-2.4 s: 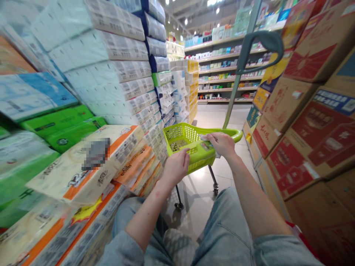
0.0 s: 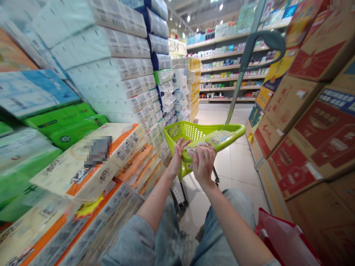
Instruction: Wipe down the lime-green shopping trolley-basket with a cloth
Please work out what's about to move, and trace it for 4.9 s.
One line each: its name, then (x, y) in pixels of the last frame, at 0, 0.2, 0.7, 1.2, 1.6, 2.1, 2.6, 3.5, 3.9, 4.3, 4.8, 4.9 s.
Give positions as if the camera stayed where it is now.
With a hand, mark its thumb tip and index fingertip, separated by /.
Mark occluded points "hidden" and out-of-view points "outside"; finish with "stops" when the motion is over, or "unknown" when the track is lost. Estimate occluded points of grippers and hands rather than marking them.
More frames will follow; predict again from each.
lime-green shopping trolley: (197, 141) (197, 141) (197, 142) (197, 142) (197, 142) (196, 142) (195, 144) (193, 145) (195, 145) (196, 146) stops
greyish-white cloth: (194, 151) (192, 153) (198, 152) (209, 150) (204, 152) (218, 149) (226, 150) (227, 151) (249, 157) (232, 155) (236, 160) (238, 160)
left hand: (175, 145)/(185, 138) (173, 145)/(183, 137) (181, 147)/(190, 142) (196, 154)/(198, 149) (196, 154)/(198, 149) (202, 158)/(206, 148) (196, 159)/(195, 149) (198, 161)/(199, 150) (204, 161)/(205, 150) (210, 163)/(212, 151) (207, 160)/(206, 158) (207, 160)/(205, 160)
right hand: (195, 155)/(193, 150) (190, 161)/(190, 153) (201, 146)/(200, 153) (214, 145)/(211, 151) (204, 156)/(202, 154) (220, 137)/(220, 150) (226, 137)/(231, 152) (214, 155)/(214, 148) (217, 145)/(220, 151) (218, 140)/(214, 145) (216, 149)/(216, 143) (214, 150)/(214, 142)

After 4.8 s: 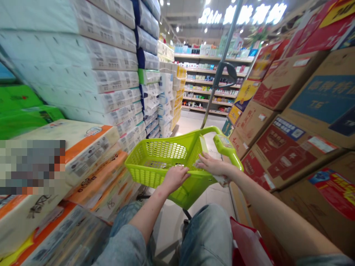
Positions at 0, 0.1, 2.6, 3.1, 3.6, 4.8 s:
greyish-white cloth: (216, 175) (218, 175) hidden (203, 162) (215, 158) (216, 167)

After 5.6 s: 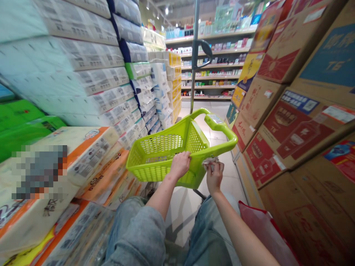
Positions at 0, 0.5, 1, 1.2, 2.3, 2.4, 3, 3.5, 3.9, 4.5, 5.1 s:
lime-green shopping trolley: (177, 149) (178, 149) (177, 149) (178, 148) (179, 151) (178, 151) (176, 154) (174, 154) (174, 154) (171, 154) (170, 155)
greyish-white cloth: (210, 162) (216, 160) (214, 160) (213, 160) (216, 147) (205, 151) (205, 156) (196, 163) (191, 165) (199, 166) (198, 168)
left hand: (189, 158)/(190, 156) (189, 158)/(189, 157) (188, 157)/(190, 156) (186, 159)/(188, 153) (180, 166)/(180, 166) (180, 168)/(181, 166) (180, 172)/(181, 169) (180, 174)/(180, 169) (179, 175)/(180, 169) (174, 175)/(175, 170) (175, 175)/(176, 170)
right hand: (210, 165)/(209, 164) (213, 163)/(215, 159) unknown

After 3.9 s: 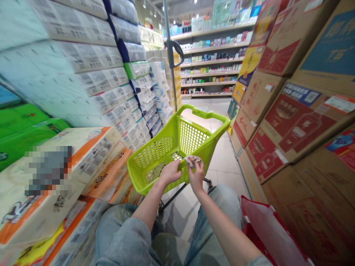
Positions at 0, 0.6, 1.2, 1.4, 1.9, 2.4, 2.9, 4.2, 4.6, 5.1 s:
greyish-white cloth: (192, 161) (200, 162) (200, 164) (199, 152) (197, 162) (205, 148) (206, 149) (193, 165) (192, 164) (195, 172)
left hand: (180, 171)/(181, 165) (176, 171)/(177, 166) (177, 171)/(178, 166) (177, 171)/(178, 165) (177, 171)/(177, 166) (177, 172)/(177, 168) (175, 172)/(177, 163) (173, 167)/(174, 170) (174, 167)/(176, 169) (175, 167)/(176, 172)
right hand: (191, 164)/(191, 159) (201, 166)/(198, 162) (200, 158)/(199, 158) (200, 150)/(202, 147) (197, 161)/(196, 160) (202, 150)/(204, 147) (202, 150)/(205, 145) (191, 166)/(189, 165) (191, 167)/(189, 167) (196, 169)/(196, 172)

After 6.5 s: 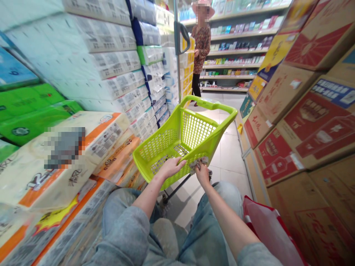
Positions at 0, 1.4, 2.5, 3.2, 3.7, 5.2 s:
greyish-white cloth: (199, 163) (191, 169) (187, 172) (187, 173) (188, 170) (182, 173)
left hand: (186, 161)/(183, 165) (186, 160)/(184, 163) (183, 157)/(184, 162) (181, 154)/(186, 158) (172, 165)/(173, 173) (175, 164)/(175, 170)
right hand: (197, 166)/(196, 161) (190, 172)/(188, 168) (186, 176)/(185, 170) (185, 176)/(184, 170) (187, 175)/(186, 171) (180, 174)/(180, 177)

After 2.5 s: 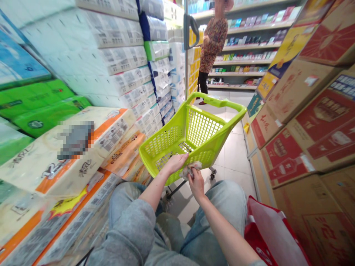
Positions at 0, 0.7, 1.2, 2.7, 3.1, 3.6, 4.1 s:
greyish-white cloth: (191, 169) (190, 170) (192, 167) (186, 170) (182, 174) stops
left hand: (188, 154)/(188, 160) (186, 151)/(190, 155) (177, 162)/(177, 169) (179, 161)/(180, 167) stops
right hand: (190, 173)/(189, 167) (188, 173)/(188, 167) (190, 172)/(189, 168) (184, 171)/(183, 174) (180, 166)/(179, 170) (184, 172)/(182, 176) (181, 171)/(181, 172)

